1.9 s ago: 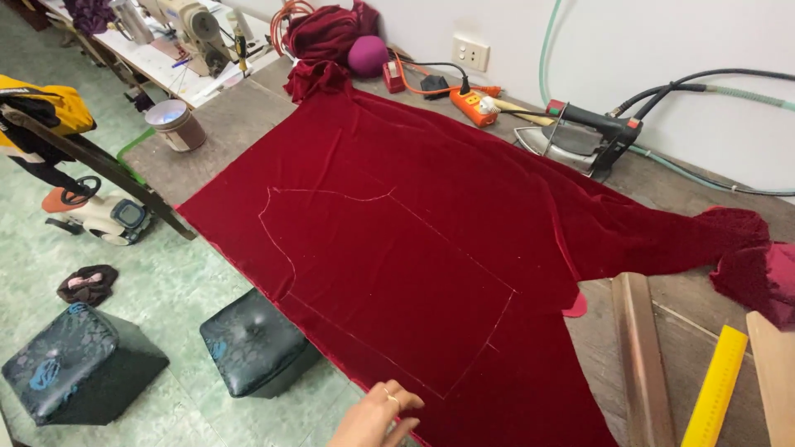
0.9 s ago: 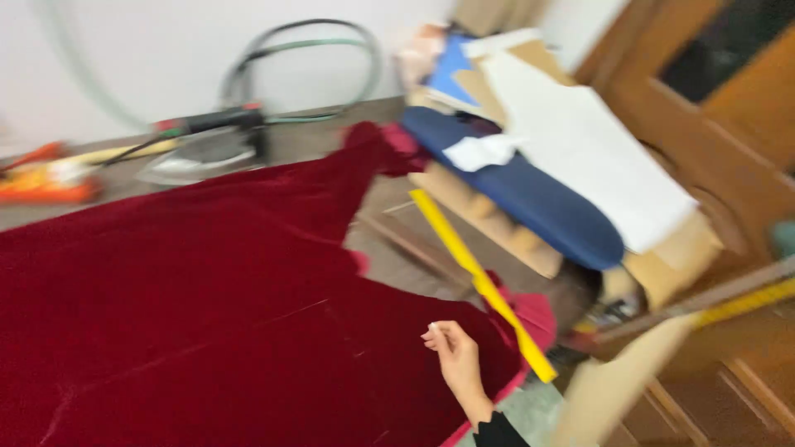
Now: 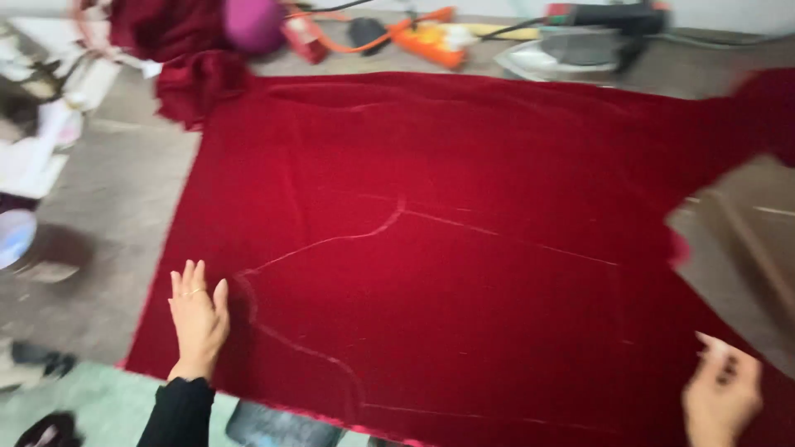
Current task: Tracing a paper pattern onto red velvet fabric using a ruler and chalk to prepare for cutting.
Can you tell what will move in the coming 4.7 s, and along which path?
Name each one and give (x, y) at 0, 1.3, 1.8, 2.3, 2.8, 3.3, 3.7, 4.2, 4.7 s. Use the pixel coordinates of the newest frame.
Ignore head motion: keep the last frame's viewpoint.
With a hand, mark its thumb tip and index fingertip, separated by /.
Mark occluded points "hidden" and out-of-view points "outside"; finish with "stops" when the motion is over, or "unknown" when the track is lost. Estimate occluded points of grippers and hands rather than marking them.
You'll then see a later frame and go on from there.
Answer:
small white tailor's chalk: (719, 348) (747, 397) outside outside outside outside outside outside outside
left hand: (225, 284)/(202, 263) (203, 248)/(198, 223) unknown
right hand: (720, 345)/(715, 343) (749, 396)/(744, 392) outside outside outside outside outside outside outside

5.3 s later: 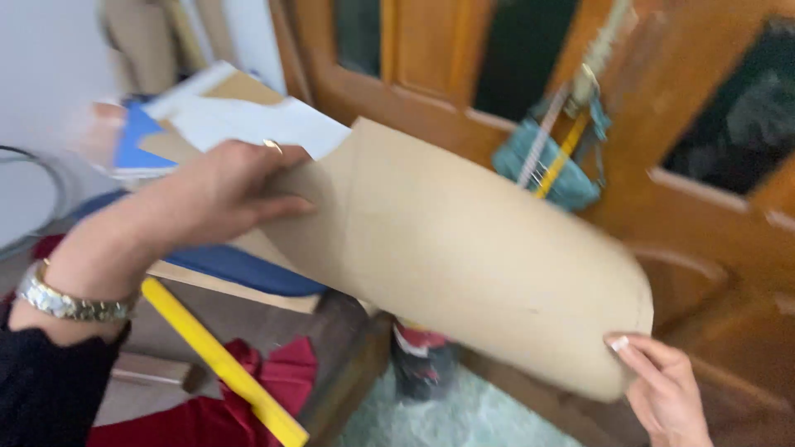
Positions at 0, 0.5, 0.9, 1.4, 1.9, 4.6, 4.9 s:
brown paper sleeve pattern: (435, 248) (247, 37) (203, 78) (258, 151) (246, 143) stops
yellow ruler: (221, 360) (221, 360) (221, 360) (221, 360) (221, 360) (176, 419) outside
small white tailor's chalk: (619, 343) (371, 101) (277, 118) (308, 152) (255, 152) (117, 345) (100, 439)
left hand: (308, 208)/(297, 188) outside (163, 315)/(149, 284) (224, 305)/(206, 287) (212, 274)/(199, 266) outside outside
right hand: (621, 347)/(610, 340) (367, 105)/(380, 99) (274, 115)/(277, 119) (305, 151)/(311, 152) (256, 151)/(257, 156) (120, 344)/(123, 350) (100, 439)/(120, 436)

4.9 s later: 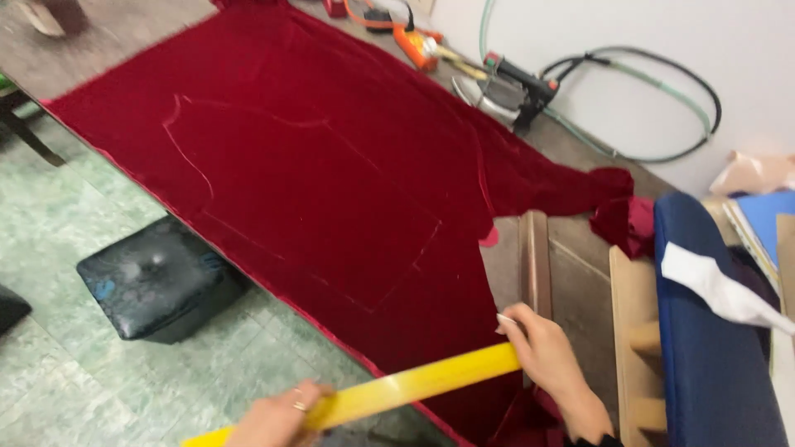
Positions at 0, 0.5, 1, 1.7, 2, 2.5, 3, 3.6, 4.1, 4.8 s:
yellow ruler: (366, 399) (301, 392) (314, 373) (312, 387) (311, 391) (282, 367) (191, 293) (182, 255) (174, 247) (159, 263)
small white tailor's chalk: (502, 318) (410, 264) (434, 289) (426, 295) (424, 297) (416, 294) (316, 263) (219, 247) (220, 253) (220, 261)
left hand: (326, 433)/(337, 398) (357, 377)/(341, 363) (321, 367)/(319, 383) (334, 360)/(329, 358) (333, 362)/(328, 357) (297, 346)/(297, 345) (204, 271)/(207, 273) (193, 245)/(196, 247) (190, 236)/(193, 241) (182, 243)/(185, 247)
right hand: (504, 320)/(502, 330) (414, 266)/(411, 272) (438, 289)/(432, 291) (430, 293)/(425, 297) (427, 297)/(423, 300) (419, 294)/(414, 298) (319, 263)/(317, 266) (219, 246)/(224, 251) (233, 287)/(239, 282) (220, 261)/(227, 263)

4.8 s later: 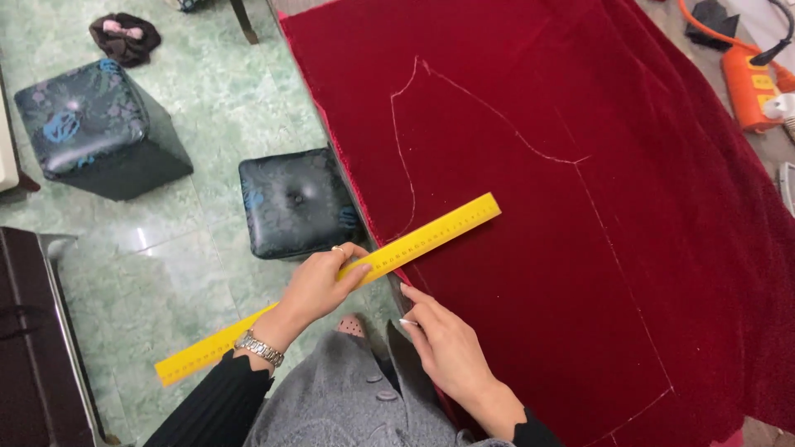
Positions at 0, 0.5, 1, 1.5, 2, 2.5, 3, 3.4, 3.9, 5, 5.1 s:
yellow ruler: (338, 283) (347, 286) (350, 287) (344, 289) (343, 290) (331, 296) (357, 278) (352, 281) (274, 239) (385, 259) (383, 273)
small white tailor's chalk: (405, 323) (402, 316) (449, 275) (525, 228) (532, 228) (519, 225) (512, 219) (510, 227) (466, 315) (504, 291) (525, 282)
left hand: (367, 267)/(365, 264) (378, 271)/(375, 268) (378, 275)/(376, 268) (378, 274)/(373, 270) (379, 275)/(373, 268) (375, 275)/(373, 268) (370, 274)/(366, 273) (369, 276)/(365, 272) (275, 235)/(268, 229) (324, 255)/(299, 208) (332, 286)/(327, 245)
right hand: (405, 325)/(412, 331) (403, 317)/(407, 322) (450, 276)/(443, 277) (523, 229)/(524, 223) (529, 228)/(531, 221) (520, 225)/(523, 220) (511, 224)/(510, 215) (513, 232)/(508, 227) (466, 316)/(464, 318) (507, 288)/(506, 293) (526, 280)/(524, 286)

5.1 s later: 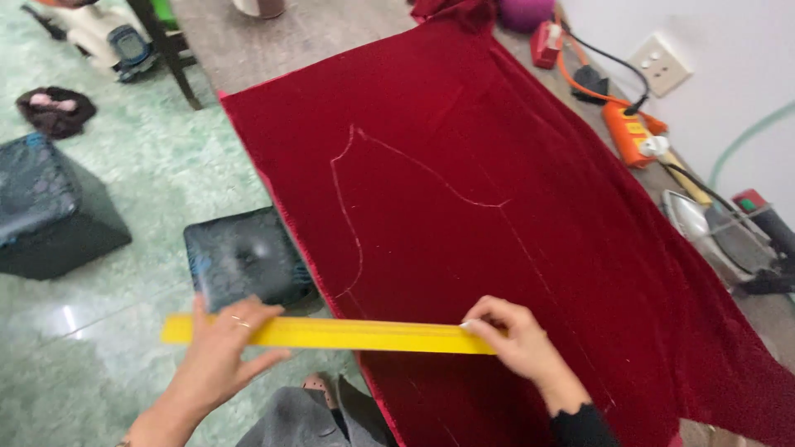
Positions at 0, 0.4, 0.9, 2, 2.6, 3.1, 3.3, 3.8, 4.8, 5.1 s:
yellow ruler: (335, 333) (390, 308) (394, 281) (395, 280) (393, 279) (392, 279) (390, 279) (390, 280) (397, 281) (398, 285)
small white tailor's chalk: (467, 325) (538, 208) (518, 212) (510, 216) (509, 217) (510, 216) (510, 216) (511, 215) (491, 212) (378, 265)
left hand: (286, 352)/(279, 312) (327, 351)/(308, 335) (327, 321)/(312, 320) (337, 319)/(318, 316) (336, 309)/(318, 312) (334, 317)/(315, 317) (331, 318)/(312, 317) (341, 313)/(328, 292) (430, 303)/(434, 277) (423, 297)/(427, 283)
right hand: (467, 323)/(467, 329) (538, 213)/(538, 213) (519, 219)/(520, 210) (513, 220)/(514, 214) (512, 221)/(514, 215) (513, 221)/(512, 213) (513, 223)/(513, 213) (512, 223)/(513, 214) (489, 215)/(489, 213) (382, 262)/(382, 265)

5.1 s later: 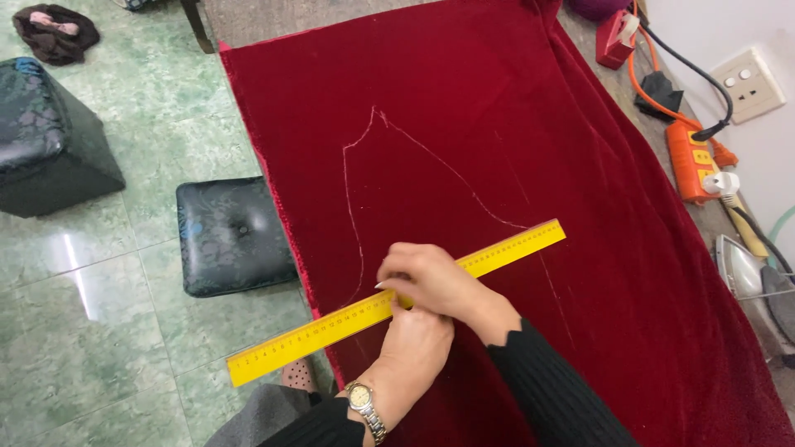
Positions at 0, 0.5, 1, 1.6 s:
small white tailor's chalk: (380, 286) (349, 302) (398, 282) (476, 247)
left hand: (426, 321)/(434, 305) (424, 325)/(432, 305) (432, 328)/(438, 298) (443, 320)/(444, 291)
right hand: (386, 283)/(385, 286) (359, 301)/(348, 304) (411, 278)/(404, 284) (483, 247)/(478, 249)

